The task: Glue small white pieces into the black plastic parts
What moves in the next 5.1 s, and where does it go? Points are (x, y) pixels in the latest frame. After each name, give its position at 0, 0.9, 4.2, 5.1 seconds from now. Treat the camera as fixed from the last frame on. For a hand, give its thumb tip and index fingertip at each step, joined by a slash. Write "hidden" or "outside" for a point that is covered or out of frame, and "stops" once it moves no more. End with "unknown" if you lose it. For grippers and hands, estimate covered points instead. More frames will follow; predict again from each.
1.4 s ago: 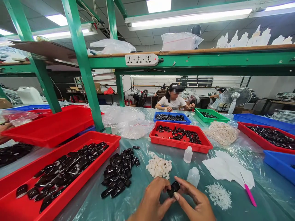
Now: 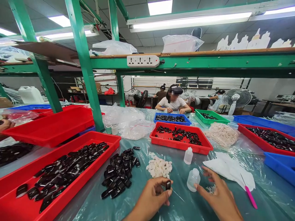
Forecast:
black plastic part: (168, 185) (171, 192) (170, 196) (168, 189)
larger translucent glue bottle: (193, 180) (196, 186) hidden (196, 186)
left hand: (176, 190)/(172, 185) (174, 198)/(175, 191) (172, 206)/(174, 194) (171, 197)/(172, 189)
right hand: (197, 180)/(202, 169) (200, 179)/(192, 180) unknown

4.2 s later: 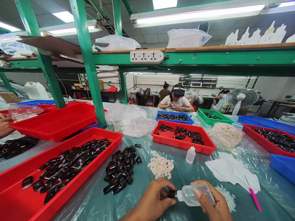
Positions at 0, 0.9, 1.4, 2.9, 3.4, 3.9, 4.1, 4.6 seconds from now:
black plastic part: (171, 194) (170, 187) (169, 188) (159, 170) (159, 173) (160, 175) (160, 174) (168, 183)
larger translucent glue bottle: hidden (198, 185) (194, 191) (195, 179) stops
left hand: (174, 204)/(176, 193) (172, 195)/(173, 187) (172, 195)/(175, 188) (167, 173)/(166, 171) (161, 167)/(165, 175) (157, 163)/(165, 174) (157, 162)/(164, 173) (173, 185)/(173, 195)

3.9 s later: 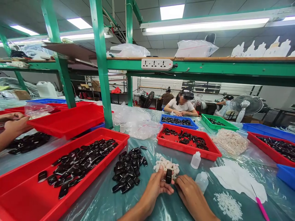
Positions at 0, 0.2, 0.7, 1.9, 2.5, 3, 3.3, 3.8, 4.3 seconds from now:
black plastic part: (169, 176) (168, 175) (176, 184) (165, 165) (168, 167) (168, 167) (168, 168) (164, 165) (161, 162)
white tissue sheet: (230, 177) (230, 177) (230, 177) (230, 177) (230, 177) (230, 177) (227, 169) (241, 161) (175, 190)
left hand: (166, 164)/(173, 175) (166, 164)/(172, 175) (182, 186)/(181, 196) (169, 165)/(169, 175) (172, 169)/(171, 178) (173, 169)/(173, 174) (171, 169)/(173, 175) (169, 165)/(169, 173) (165, 161)/(167, 166)
right hand: (179, 182)/(174, 186) (180, 180)/(174, 183) (185, 183)/(180, 177) (228, 165)/(225, 158) (234, 176)/(233, 176) (223, 178)/(225, 182) (225, 177)/(227, 179) (253, 162)/(251, 164) (185, 207)/(172, 197)

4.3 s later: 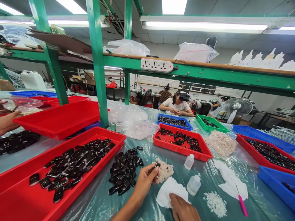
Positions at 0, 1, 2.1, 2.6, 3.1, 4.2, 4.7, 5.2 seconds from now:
white tissue sheet: (170, 192) (240, 164) (208, 160) (210, 168) stops
right hand: (178, 206)/(166, 197) (242, 167)/(244, 170) (215, 167)/(213, 161) (215, 169)/(216, 169) (221, 172)/(223, 169) (239, 182)/(240, 186) (241, 192)/(240, 200) (231, 181)/(228, 186)

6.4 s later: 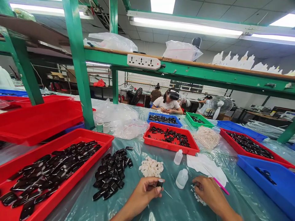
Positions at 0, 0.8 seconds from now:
black plastic part: (159, 185) (162, 191)
left hand: (163, 188)/(164, 183) (166, 194)/(169, 193)
right hand: (199, 186)/(192, 186) (180, 174)/(182, 177)

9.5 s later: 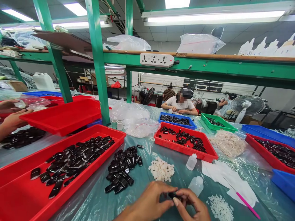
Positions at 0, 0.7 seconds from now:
left hand: (177, 203)/(184, 196) (176, 205)/(174, 194)

